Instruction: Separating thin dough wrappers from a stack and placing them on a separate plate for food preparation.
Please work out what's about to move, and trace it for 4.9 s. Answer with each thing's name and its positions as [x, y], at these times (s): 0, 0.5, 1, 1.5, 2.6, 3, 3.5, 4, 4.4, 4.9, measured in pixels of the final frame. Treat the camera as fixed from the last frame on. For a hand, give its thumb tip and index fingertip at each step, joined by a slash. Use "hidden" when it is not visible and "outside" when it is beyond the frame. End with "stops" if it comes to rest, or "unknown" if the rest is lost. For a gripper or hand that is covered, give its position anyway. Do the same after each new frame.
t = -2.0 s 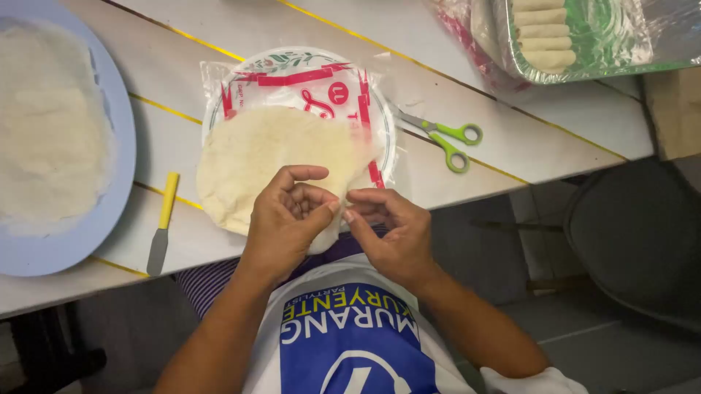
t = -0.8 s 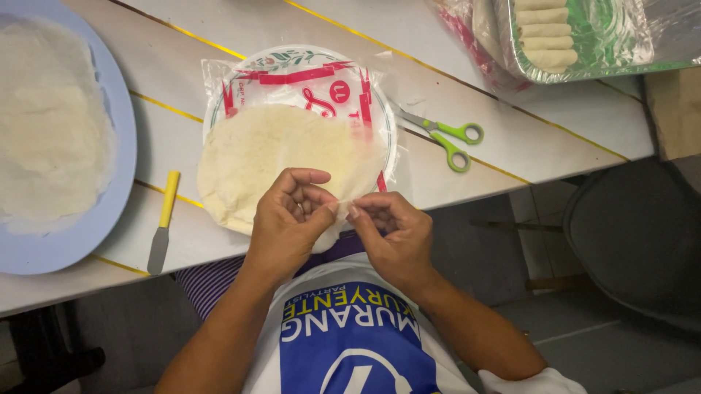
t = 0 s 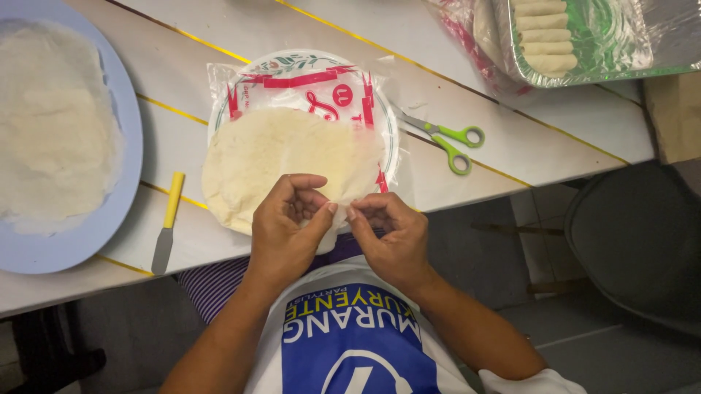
thin translucent dough wrapper: [342, 186] [338, 186] [335, 188] [330, 189] [339, 177] [341, 182] [330, 186] [317, 191] [311, 192] [301, 194]
left hand: [333, 208]/[323, 184] [338, 212]/[328, 179] [328, 208]/[318, 181] [328, 205]/[316, 175] [348, 215]/[346, 182] [341, 210]/[340, 180] [329, 213]/[321, 187] [311, 206]/[307, 183] [304, 207]/[299, 182] [296, 204]/[287, 182]
right hand: [350, 210]/[353, 202] [346, 215]/[346, 188] [341, 213]/[337, 184] [338, 206]/[330, 178] [363, 213]/[370, 194] [356, 207]/[360, 197] [339, 209]/[342, 196] [325, 209]/[319, 195] [316, 207]/[311, 195] [301, 212]/[299, 204]

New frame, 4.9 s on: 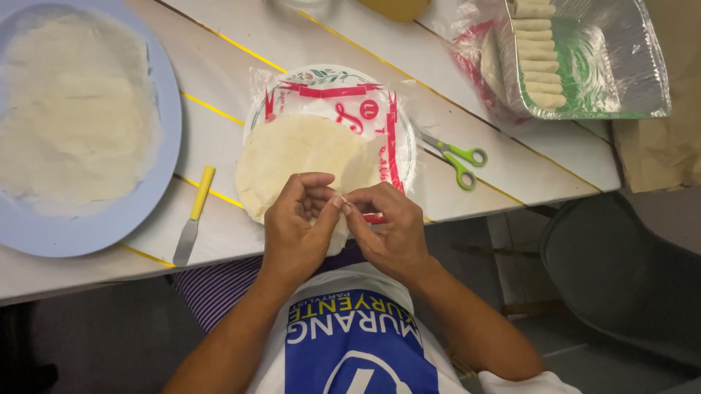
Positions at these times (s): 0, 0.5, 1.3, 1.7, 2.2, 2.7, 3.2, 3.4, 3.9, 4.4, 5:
thin translucent dough wrapper: [343, 190] [337, 190] [339, 192] [343, 192] [342, 192] [342, 193] [347, 184] [358, 180] [381, 178] [380, 183] [373, 189]
left hand: [336, 200]/[329, 179] [332, 195]/[324, 176] [333, 201]/[327, 181] [333, 200]/[326, 181] [329, 198]/[324, 182] [330, 202]/[325, 182] [343, 184]/[341, 186] [353, 178]/[351, 185] [377, 181]/[374, 186] [371, 184]/[368, 188] [364, 195]/[361, 189]
right hand: [344, 207]/[342, 199] [345, 196]/[341, 190] [345, 201]/[347, 192] [352, 200]/[350, 197] [353, 204]/[351, 200] [344, 205]/[350, 204] [349, 196]/[353, 194] [365, 186]/[369, 187] [388, 185]/[389, 179] [392, 184]/[390, 182] [381, 195]/[381, 195]

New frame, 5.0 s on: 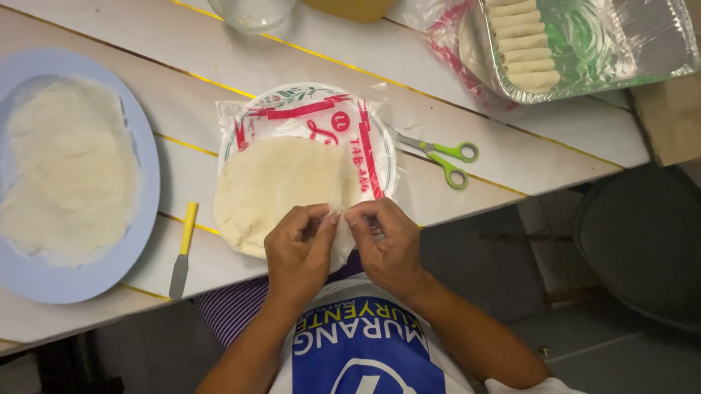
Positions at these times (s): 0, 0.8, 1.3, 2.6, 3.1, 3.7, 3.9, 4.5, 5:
thin translucent dough wrapper: [341, 208] [341, 214] [344, 214] [341, 216] [342, 218] stops
left hand: [333, 215]/[331, 209] [338, 220]/[332, 217] [330, 221]/[334, 219] [329, 232]/[331, 216] [330, 229]/[335, 220] [329, 228]/[333, 217] [329, 228]/[335, 218] [325, 226]/[334, 214] [332, 223]/[335, 212]

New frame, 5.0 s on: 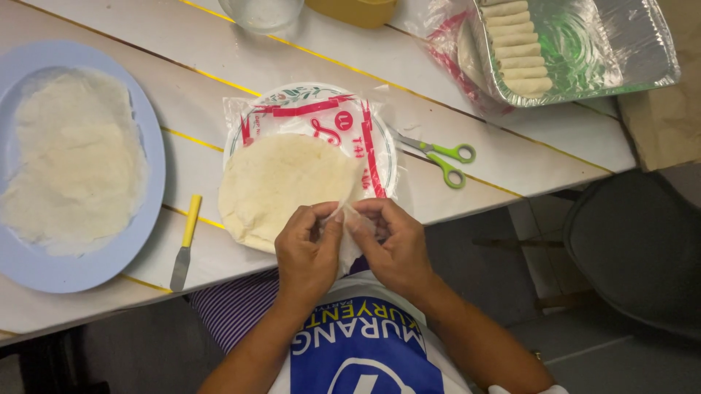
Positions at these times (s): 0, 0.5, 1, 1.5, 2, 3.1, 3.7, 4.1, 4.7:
right hand: [349, 220]/[352, 207] [352, 208]/[350, 208] [357, 212]/[356, 212] [354, 218]/[355, 218] [352, 223]/[356, 212] [357, 217]/[353, 218] [372, 215]/[367, 215] [362, 230]/[371, 205] [354, 229]/[357, 205]

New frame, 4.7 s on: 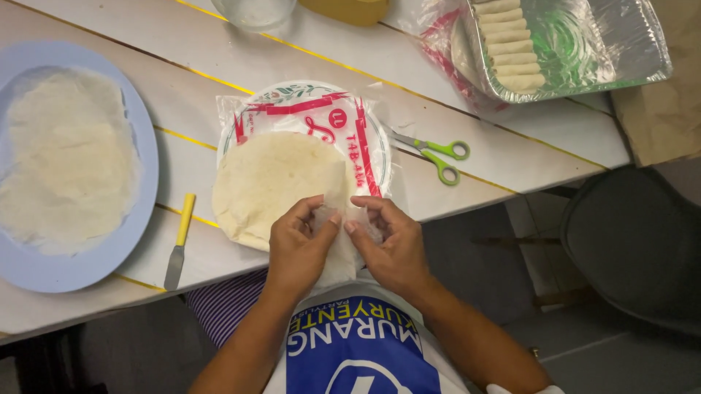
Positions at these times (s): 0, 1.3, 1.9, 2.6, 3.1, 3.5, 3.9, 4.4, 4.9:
thin translucent dough wrapper: [341, 222] [344, 222] [352, 221] stops
left hand: [335, 219]/[331, 201] [340, 214]/[336, 200] [344, 211]/[346, 204] [344, 210]/[343, 197] [341, 203]/[342, 197] [346, 205]/[349, 198] [340, 207]/[346, 197] [351, 203]/[346, 193] [345, 203]/[346, 199]
right hand: [347, 226]/[351, 202] [352, 199]/[348, 197] [357, 206]/[357, 188] [366, 203]/[362, 198] [370, 201]/[364, 198] [359, 208]/[361, 191] [366, 200]/[363, 195] [360, 204]/[357, 207] [367, 203]/[361, 199]

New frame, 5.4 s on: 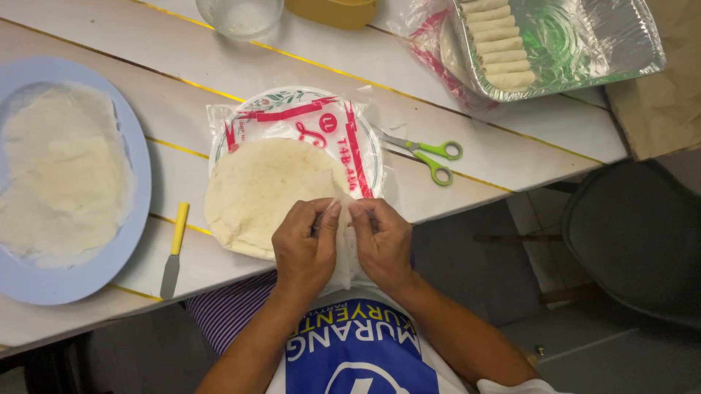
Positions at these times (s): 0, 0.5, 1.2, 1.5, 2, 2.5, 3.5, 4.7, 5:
right hand: [355, 202]/[348, 209] [347, 220]/[347, 215] [355, 214]/[355, 205] [346, 208]/[347, 212] [341, 213]/[346, 207] [347, 203]/[345, 206] [347, 203]/[340, 194] [357, 202]/[351, 197] [354, 209]/[350, 186]

